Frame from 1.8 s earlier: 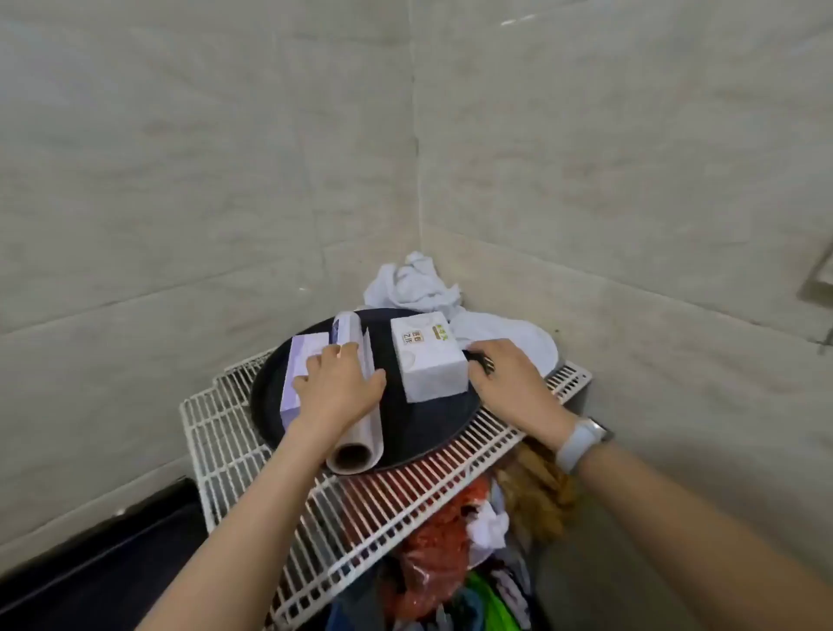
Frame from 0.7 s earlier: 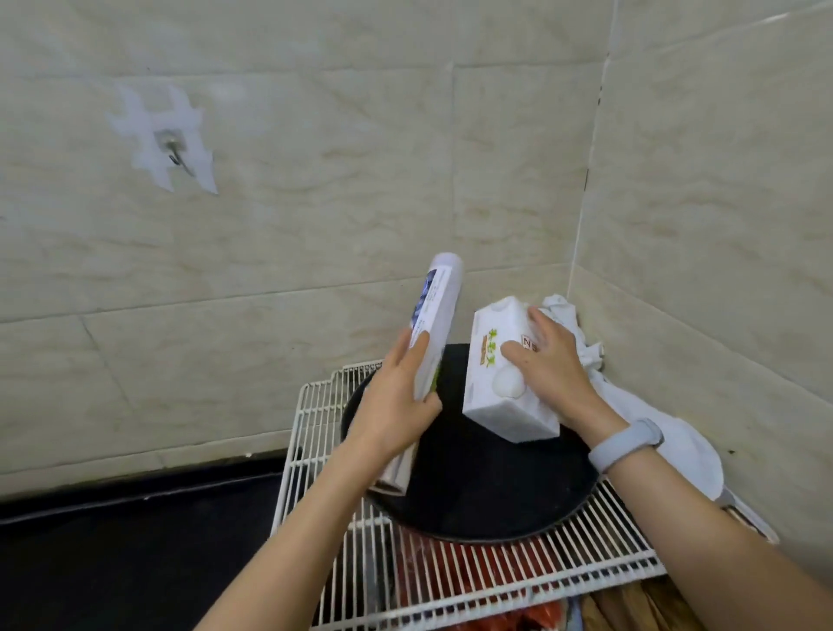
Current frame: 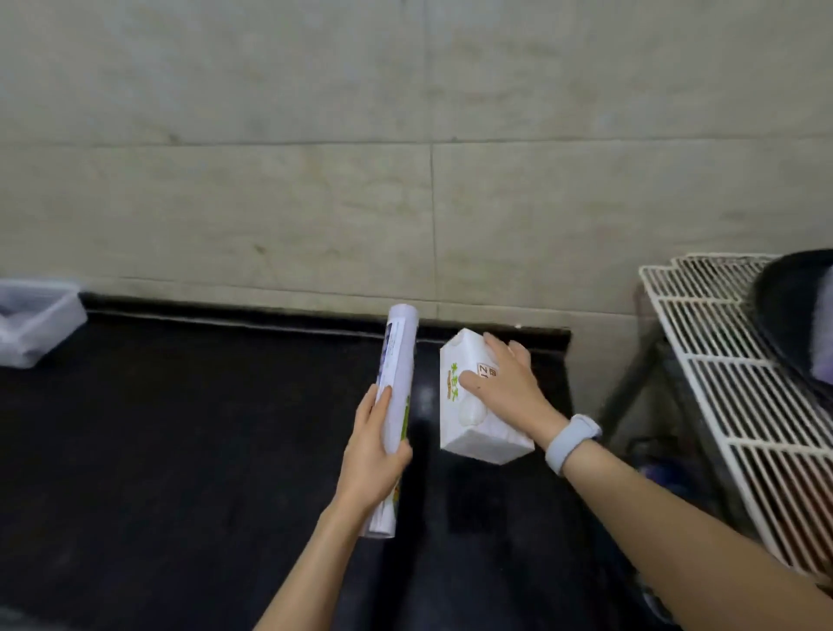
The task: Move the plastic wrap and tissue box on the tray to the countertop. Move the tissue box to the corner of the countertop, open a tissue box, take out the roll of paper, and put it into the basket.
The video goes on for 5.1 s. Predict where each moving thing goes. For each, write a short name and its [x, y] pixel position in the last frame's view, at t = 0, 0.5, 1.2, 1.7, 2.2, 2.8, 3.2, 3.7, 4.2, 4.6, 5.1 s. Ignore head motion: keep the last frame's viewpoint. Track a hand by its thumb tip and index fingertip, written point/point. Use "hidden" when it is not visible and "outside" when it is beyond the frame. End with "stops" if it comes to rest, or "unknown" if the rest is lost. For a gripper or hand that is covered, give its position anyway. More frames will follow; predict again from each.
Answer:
full white tissue pack: [482, 397] [432, 412] [441, 410] [441, 410] [441, 410] [441, 410] [441, 410] [438, 407] [357, 482] outside outside
purple and white carton: [824, 325] [824, 325] [824, 325] outside [769, 232] [506, 423] [501, 426] [510, 435] [442, 433] [120, 600] outside
thick plastic wrap roll: [392, 419] [367, 415] [349, 410] [349, 410] [349, 410] [349, 410] [349, 410] [349, 410] [349, 410] [349, 410] hidden
printed paper sleeve: [392, 419] [367, 416] [346, 412] [346, 412] [346, 412] [346, 412] [346, 412] [346, 412] [346, 412] [346, 412] hidden
left hand: [404, 441]/[385, 382] [380, 442]/[373, 400] [470, 332]/[469, 311] [774, 347]/[753, 306] [653, 319]/[644, 298] [417, 473]/[402, 441] [409, 474]/[395, 453] [475, 423]/[429, 379] [376, 493]/[317, 447] outside outside
right hand: [454, 378]/[476, 335] [438, 406]/[442, 384] [534, 312]/[527, 311] [814, 328]/outside [790, 239]/[824, 200] [498, 440]/[520, 409] [484, 449]/[512, 409] [502, 456]/[524, 414] [442, 468]/[462, 413] outside/[142, 552] outside

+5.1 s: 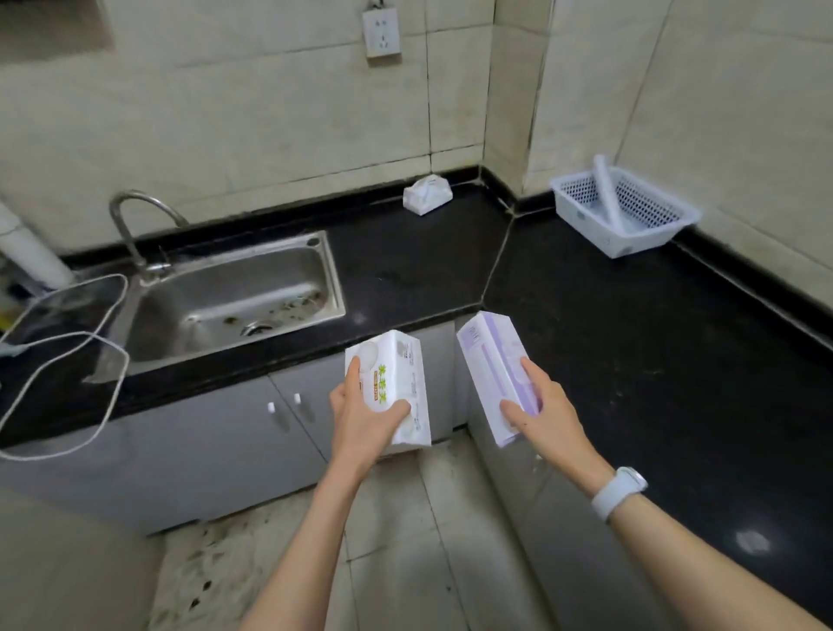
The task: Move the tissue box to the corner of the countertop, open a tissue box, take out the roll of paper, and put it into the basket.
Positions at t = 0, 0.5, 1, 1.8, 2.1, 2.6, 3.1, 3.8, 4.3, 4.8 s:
full white tissue pack: [389, 390] [428, 244] [466, 197] [468, 184] [469, 179] [461, 180] stops
purple and white carton: [497, 376] [485, 227] [497, 184] [491, 177] [492, 172] [491, 170] [491, 183] [572, 220] [581, 221] [581, 219]
left hand: [403, 404]/[359, 354] [440, 255]/[417, 228] [472, 211]/[465, 187] [466, 199]/[473, 178] [465, 189]/[470, 172] [456, 192]/[461, 173] [479, 170]/[479, 172] [551, 206]/[556, 207] [555, 212]/[564, 209] [553, 213]/[566, 203]
right hand: [504, 404]/[524, 358] [485, 245]/[504, 225] [497, 200]/[514, 184] [490, 190]/[507, 177] [492, 188]/[509, 172] [490, 186]/[508, 171] [488, 200]/[510, 184] [580, 235]/[611, 230] [598, 233]/[625, 233] [600, 232]/[619, 230]

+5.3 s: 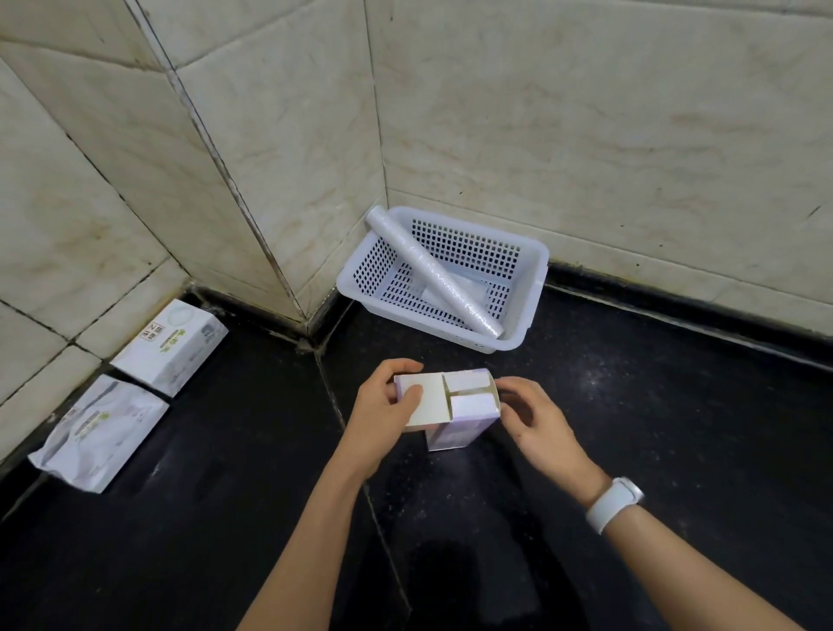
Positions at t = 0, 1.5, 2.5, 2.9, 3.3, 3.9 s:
purple and white carton: [458, 407] [448, 405] [452, 406] [440, 386] [401, 378] [411, 430]
short light blue roll: hidden [452, 398] [454, 406] [462, 396] [483, 340] [448, 277]
left hand: [416, 386]/[423, 366] [456, 414]/[433, 360] [473, 431]/[445, 356] [462, 410]/[429, 339] [407, 417]/[401, 357] [410, 339]/[403, 317]
right hand: [497, 403]/[486, 381] [458, 391]/[449, 378] [451, 404]/[449, 399] [462, 424]/[452, 390] [515, 321]/[519, 330] [476, 293]/[481, 292]

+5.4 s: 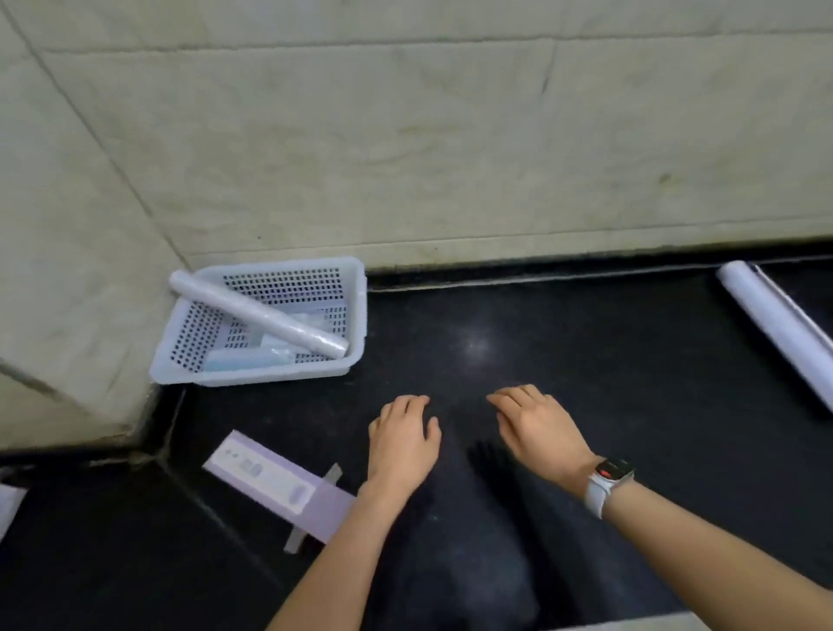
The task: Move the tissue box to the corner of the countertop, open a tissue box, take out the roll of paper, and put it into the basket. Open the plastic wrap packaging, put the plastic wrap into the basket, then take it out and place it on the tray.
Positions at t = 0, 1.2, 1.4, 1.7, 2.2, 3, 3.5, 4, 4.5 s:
thick plastic wrap roll: [784, 328] outside outside outside outside outside [400, 472] [327, 389] [242, 231]
printed paper sleeve: [786, 329] outside outside outside outside outside [254, 590] [237, 552] [156, 504]
left hand: [439, 416]/[431, 394] outside/[789, 340] outside/[794, 350] outside outside outside outside [178, 508]/[160, 503] [220, 353]/[209, 339]
right hand: [510, 430]/[501, 408] outside outside outside outside outside [344, 440]/[347, 405] [282, 374]/[287, 337] [230, 245]/[226, 188]

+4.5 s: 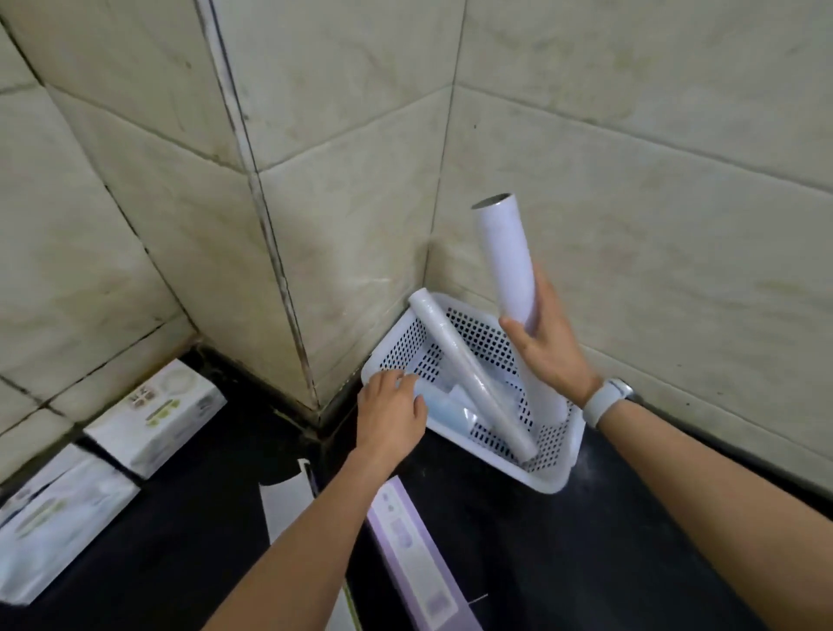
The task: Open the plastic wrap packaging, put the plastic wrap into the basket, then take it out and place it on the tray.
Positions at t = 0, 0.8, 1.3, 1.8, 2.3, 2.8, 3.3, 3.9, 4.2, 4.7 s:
thick plastic wrap roll: [522, 308] [482, 339] stops
thin shiny plastic wrap roll: [472, 375] [472, 375] [460, 359] [525, 313] [543, 363] [548, 374] [641, 462] outside hidden hidden
bundle of clear plastic bags: [484, 397] [484, 397] [484, 397] [494, 389] [498, 382] [493, 385] [578, 468] outside hidden hidden
left hand: [418, 393]/[411, 370] [413, 404]/[400, 382] [412, 404]/[399, 383] [487, 390]/[484, 364] [482, 410]/[496, 368] [477, 407]/[482, 385] [547, 445]/[544, 431] outside unknown
right hand: [497, 312]/[524, 257] [478, 346]/[488, 312] [467, 387]/[476, 360] [531, 354]/[544, 321] [546, 386]/[556, 349] [552, 392]/[562, 356] [639, 510]/[677, 462] outside unknown

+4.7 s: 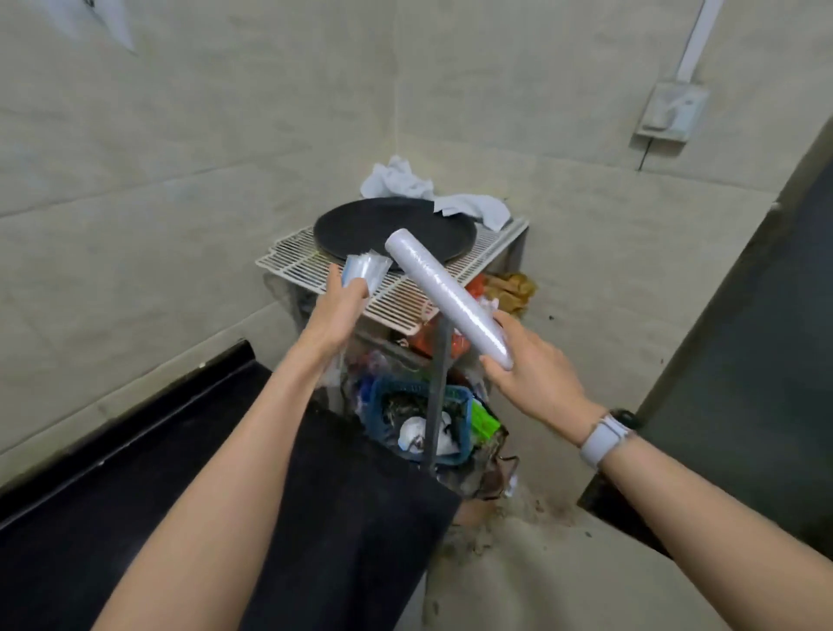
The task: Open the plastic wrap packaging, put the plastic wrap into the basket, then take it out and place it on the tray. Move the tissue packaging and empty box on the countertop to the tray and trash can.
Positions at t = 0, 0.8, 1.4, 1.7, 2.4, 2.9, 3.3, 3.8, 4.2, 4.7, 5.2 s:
thin shiny plastic wrap roll: [452, 301] [432, 210] [420, 220] [424, 197] hidden hidden hidden hidden hidden hidden hidden
bundle of clear plastic bags: [362, 284] [400, 211] [406, 214] [406, 208] hidden hidden hidden hidden hidden hidden hidden
left hand: [369, 283]/[338, 255] [398, 206]/[364, 212] [397, 219]/[385, 225] [379, 205]/[362, 200] unknown
right hand: [483, 351]/[490, 301] [430, 209]/[425, 206] [424, 210]/[415, 209] [416, 187]/[401, 184] outside unknown

